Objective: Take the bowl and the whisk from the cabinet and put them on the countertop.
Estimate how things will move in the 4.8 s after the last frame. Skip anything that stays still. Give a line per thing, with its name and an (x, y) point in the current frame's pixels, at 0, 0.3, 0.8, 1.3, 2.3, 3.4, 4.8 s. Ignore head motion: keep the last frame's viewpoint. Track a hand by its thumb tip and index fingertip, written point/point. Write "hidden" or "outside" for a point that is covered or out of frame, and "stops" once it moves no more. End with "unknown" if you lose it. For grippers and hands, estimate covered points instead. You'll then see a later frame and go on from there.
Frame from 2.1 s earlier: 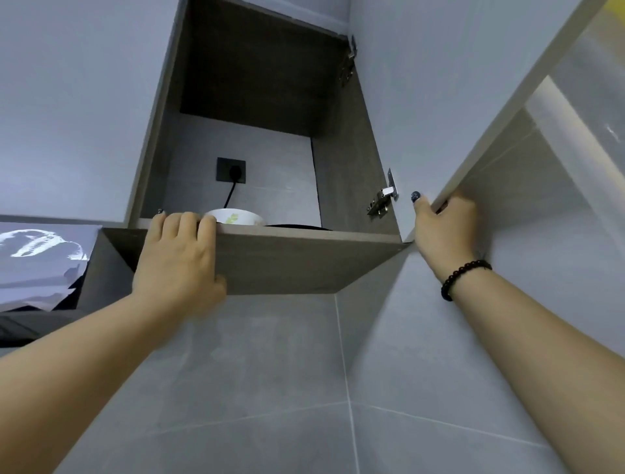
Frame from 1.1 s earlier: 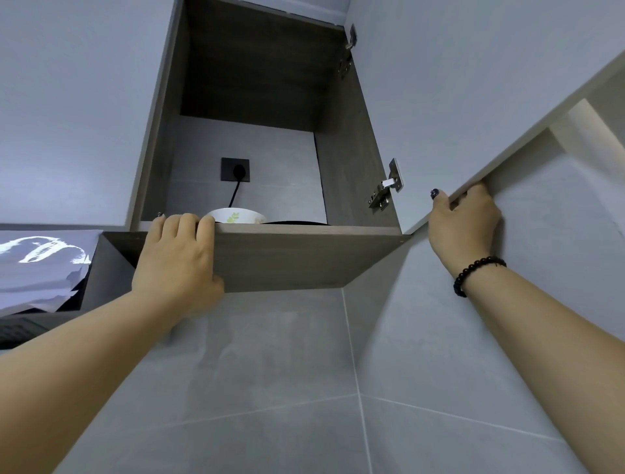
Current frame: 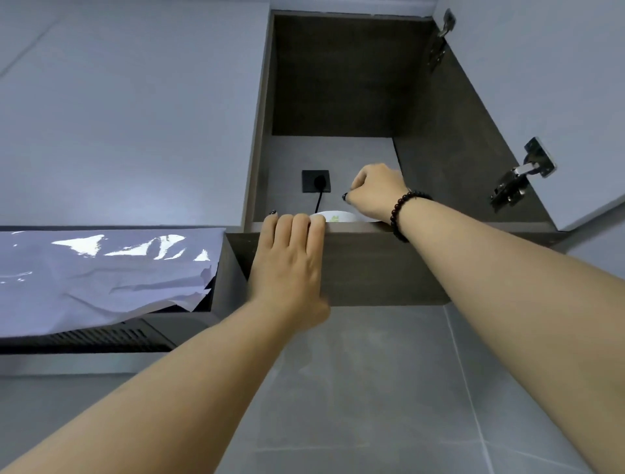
white floral bowl: (336, 217) (333, 214) (329, 204) (343, 152) (310, 154) (320, 176) hidden
left hand: (324, 292)/(319, 220) (317, 285)/(315, 222) (325, 289)/(316, 219) (349, 174)/(278, 142) (332, 157)/(273, 141) (355, 182)/(279, 162) unknown
right hand: (348, 193)/(352, 201) (328, 219)/(340, 221) (327, 209)/(349, 208) (355, 134)/(359, 142) (401, 229)/(411, 245) (457, 147)/(447, 144) unknown

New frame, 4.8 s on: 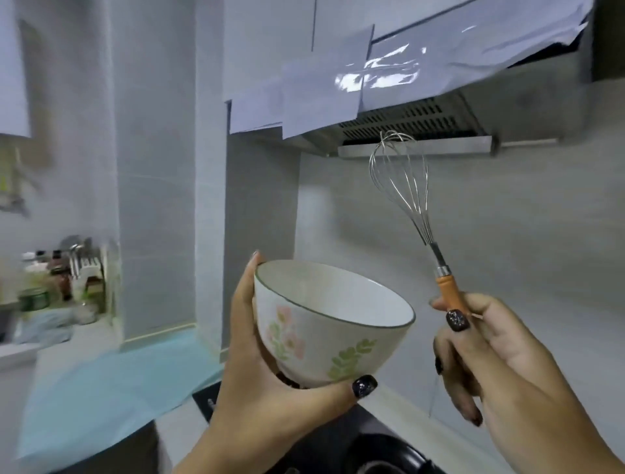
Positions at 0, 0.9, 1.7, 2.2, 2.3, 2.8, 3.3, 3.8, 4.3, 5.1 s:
white floral bowl: (330, 321) outside outside outside outside outside outside outside outside outside
wire whisk with orange handle: (432, 249) outside outside outside outside outside outside outside outside outside
left hand: (374, 430)/(287, 257) outside outside outside outside outside outside outside outside outside
right hand: (479, 323)/(434, 306) outside outside outside outside outside outside outside outside outside

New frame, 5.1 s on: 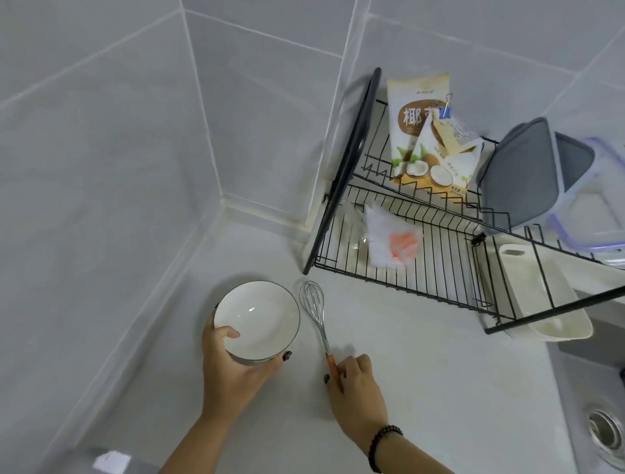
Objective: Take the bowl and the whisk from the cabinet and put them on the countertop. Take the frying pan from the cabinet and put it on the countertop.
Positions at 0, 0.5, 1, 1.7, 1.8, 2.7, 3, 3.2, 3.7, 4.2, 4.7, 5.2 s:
white floral bowl: (257, 322) (255, 325) (231, 314) (232, 312) (232, 312) hidden hidden hidden hidden hidden hidden hidden
wire whisk with orange handle: (324, 339) (320, 340) (295, 320) (308, 324) (308, 324) hidden hidden hidden hidden hidden hidden hidden
left hand: (288, 359)/(240, 333) (284, 366)/(248, 326) (258, 352)/(224, 352) (295, 329)/(292, 317) (316, 326)/(316, 313) outside outside outside outside unknown
right hand: (330, 371)/(340, 379) (329, 378)/(336, 379) (303, 351)/(305, 355) (338, 343)/(337, 337) (360, 342)/(359, 338) outside outside outside unknown

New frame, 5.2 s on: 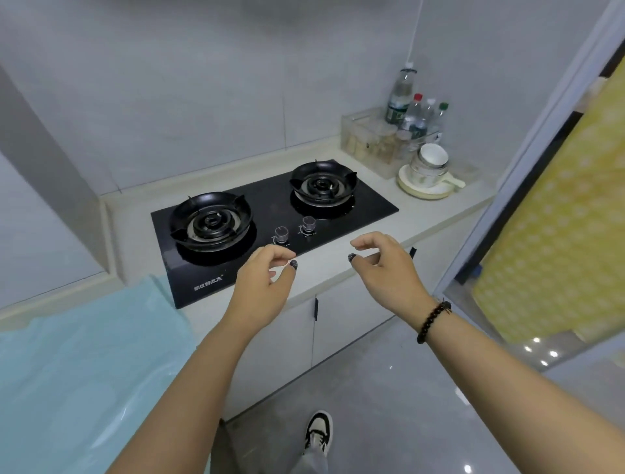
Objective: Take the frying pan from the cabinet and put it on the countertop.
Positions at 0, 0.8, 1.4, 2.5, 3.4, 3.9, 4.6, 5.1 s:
left hand: (291, 264)/(298, 255) (356, 108)/(361, 103) outside outside outside outside outside outside
right hand: (352, 253)/(350, 242) (410, 103)/(409, 96) outside outside outside outside outside outside

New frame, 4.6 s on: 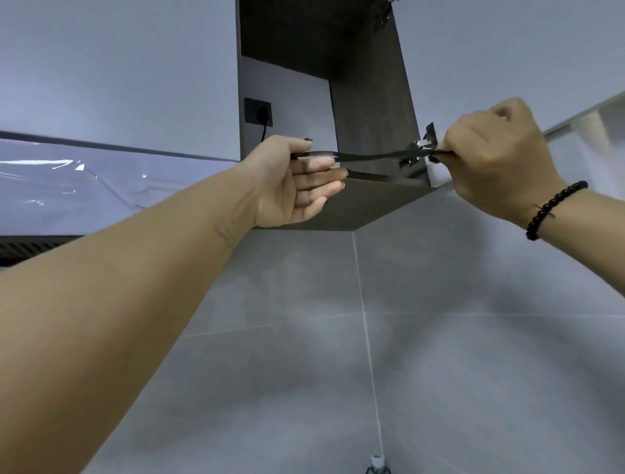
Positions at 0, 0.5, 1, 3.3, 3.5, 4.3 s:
flat black frying pan: (369, 156) (415, 162) (467, 162) hidden (139, 129) (187, 184)
light grey cabinet door: (508, 54) (508, 54) (508, 54) (439, 21) (424, 26) (377, 93)
left hand: (311, 152)/(334, 166) (331, 167)/(364, 173) (360, 195)/(391, 212) unknown
right hand: (457, 133)/(462, 151) (509, 148)/(526, 162) (532, 189)/(539, 150) (321, 210)/(339, 130) (321, 220)/(323, 146) (276, 181)/(274, 188)

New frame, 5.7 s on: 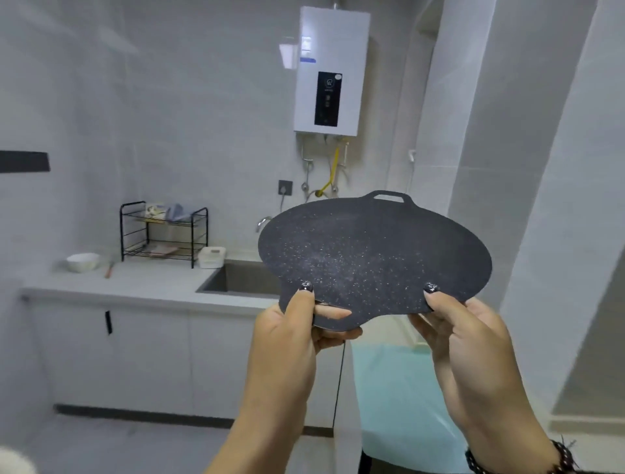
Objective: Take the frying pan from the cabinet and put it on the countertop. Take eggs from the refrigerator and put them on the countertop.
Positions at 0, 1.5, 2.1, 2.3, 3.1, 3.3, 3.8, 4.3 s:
flat black frying pan: (374, 257) (142, 239) (140, 247) (139, 250) (140, 266) (141, 270) (141, 273) (139, 263)
left hand: (310, 287)/(357, 322) (107, 248)/(122, 251) (109, 251)/(119, 256) (111, 256)/(121, 260) (118, 273)/(125, 277) (121, 280)/(126, 283) (118, 287)/(114, 293) (112, 265)/(115, 268)
right hand: (423, 291)/(413, 281) (153, 243)/(149, 237) (147, 249)/(147, 248) (148, 254)/(147, 253) (148, 272)/(150, 273) (152, 277)/(150, 279) (159, 280)/(153, 286) (148, 268)/(145, 272)

